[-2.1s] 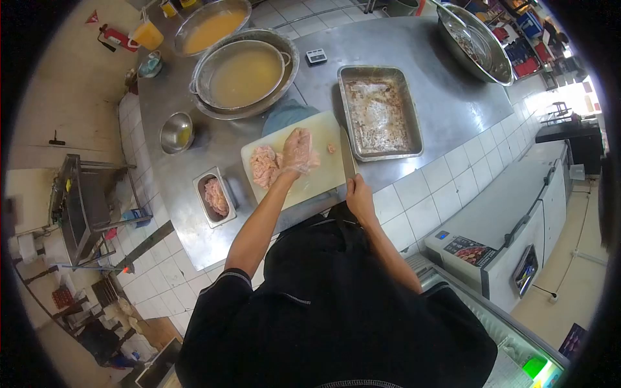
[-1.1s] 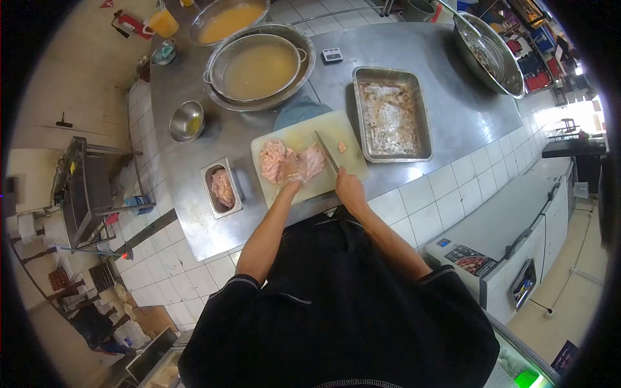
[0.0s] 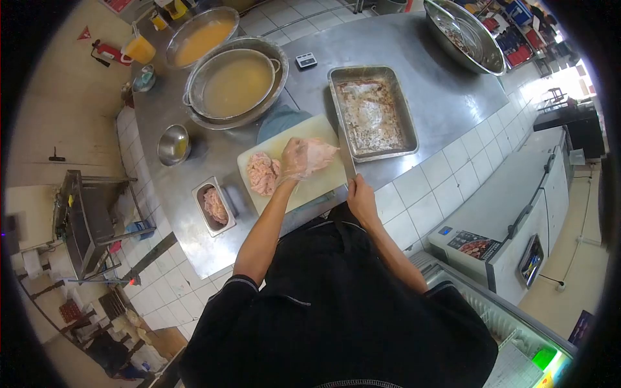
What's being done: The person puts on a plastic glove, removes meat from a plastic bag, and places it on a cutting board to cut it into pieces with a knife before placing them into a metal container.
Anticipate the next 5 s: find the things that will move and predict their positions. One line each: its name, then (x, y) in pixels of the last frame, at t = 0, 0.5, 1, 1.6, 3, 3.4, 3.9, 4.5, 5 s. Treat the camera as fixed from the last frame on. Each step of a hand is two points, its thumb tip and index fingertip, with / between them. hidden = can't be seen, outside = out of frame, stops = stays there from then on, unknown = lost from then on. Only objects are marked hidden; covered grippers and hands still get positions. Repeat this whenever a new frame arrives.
kitchen knife: (347, 162) (321, 166) (325, 163) (313, 155) (325, 165) (314, 161) (325, 162) (345, 169) (344, 165)
large piece of raw chicken: (314, 154) (299, 169) (297, 173) (298, 172) (300, 171) (297, 171) (298, 167) (292, 167) (301, 147)
left hand: (306, 143)/(303, 144) (287, 170)/(280, 164) (274, 171)/(265, 163) (306, 173)/(306, 166) (303, 170)/(308, 164) (305, 171)/(307, 167) (304, 166)/(303, 157) (306, 163)/(299, 163) (304, 131)/(299, 136)
right hand: (351, 181)/(354, 182) (330, 185)/(335, 186) (333, 185)/(336, 185) (322, 175)/(326, 174) (334, 186)/(337, 185) (327, 185)/(330, 183) (333, 181)/(337, 181) (348, 188)/(351, 189) (347, 185)/(350, 185)

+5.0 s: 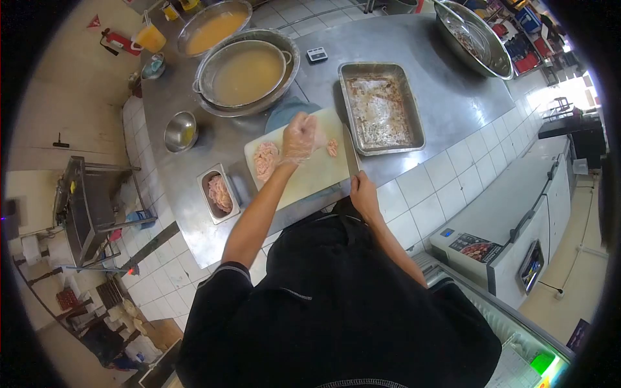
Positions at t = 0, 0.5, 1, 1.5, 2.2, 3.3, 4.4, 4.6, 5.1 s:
kitchen knife: (351, 157) (321, 156) (323, 157) (318, 153) (313, 153) (310, 145) (337, 145) (352, 156) (360, 160)
large piece of raw chicken: (310, 136) (301, 161) (296, 165) (299, 164) (300, 164) (300, 162) (301, 160) (298, 161) (294, 151)
left hand: (314, 120)/(309, 125) (292, 161)/(281, 153) (281, 171)/(273, 168) (306, 161)/(306, 159) (306, 161)/(306, 157) (307, 162)/(305, 156) (315, 164)/(314, 157) (309, 163)/(310, 161) (309, 149)/(308, 146)
right hand: (354, 177)/(357, 178) (332, 176)/(335, 176) (333, 176)/(336, 177) (328, 173)/(331, 173) (324, 177)/(326, 170) (323, 166)/(325, 163) (342, 164)/(346, 166) (354, 175)/(357, 178) (361, 180)/(364, 181)

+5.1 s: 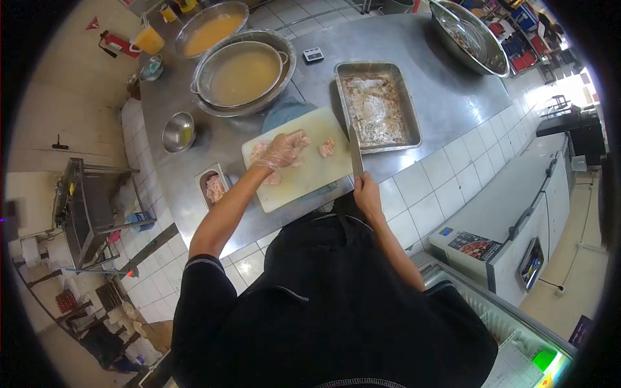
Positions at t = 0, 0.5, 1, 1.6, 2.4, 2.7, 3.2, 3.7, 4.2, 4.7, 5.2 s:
kitchen knife: (356, 158) (350, 157) (317, 167) (324, 166) (324, 164) (325, 163) (316, 152) (309, 151) (327, 178) (314, 152) (314, 158)
large piece of raw chicken: (290, 149) (301, 154) (294, 167) (294, 174) (298, 169) (299, 167) (297, 168) stops
left hand: (305, 147)/(304, 145) (294, 140)/(292, 143) (283, 164)/(277, 158) (278, 184)/(272, 181) (302, 174)/(302, 171) (301, 175)/(301, 169) (308, 166)/(306, 163) (303, 167)/(307, 163) (305, 165)/(307, 159) (301, 168)/(309, 156) (306, 164)/(308, 161)
right hand: (358, 178)/(360, 179) (352, 177)/(356, 180) (328, 187)/(333, 186) (334, 186)/(338, 182) (333, 184)/(337, 185) (334, 183)/(338, 184) (326, 174)/(330, 173) (322, 173)/(323, 170) (340, 200)/(343, 197) (326, 172)/(329, 168) (329, 177)/(329, 171)

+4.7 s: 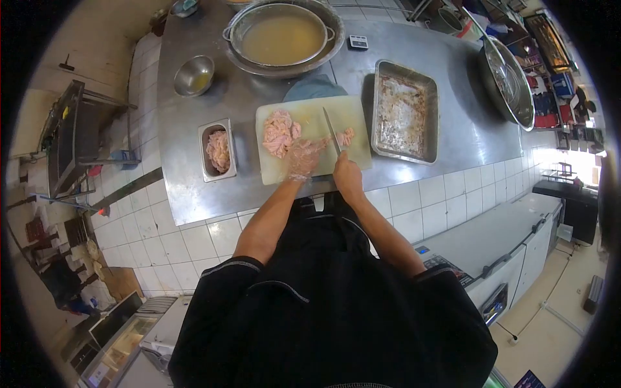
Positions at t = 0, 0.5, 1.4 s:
kitchen knife: (333, 137) (331, 143) (348, 143)
left hand: (315, 149)/(327, 140) (321, 147)/(323, 144) (297, 155)/(283, 152)

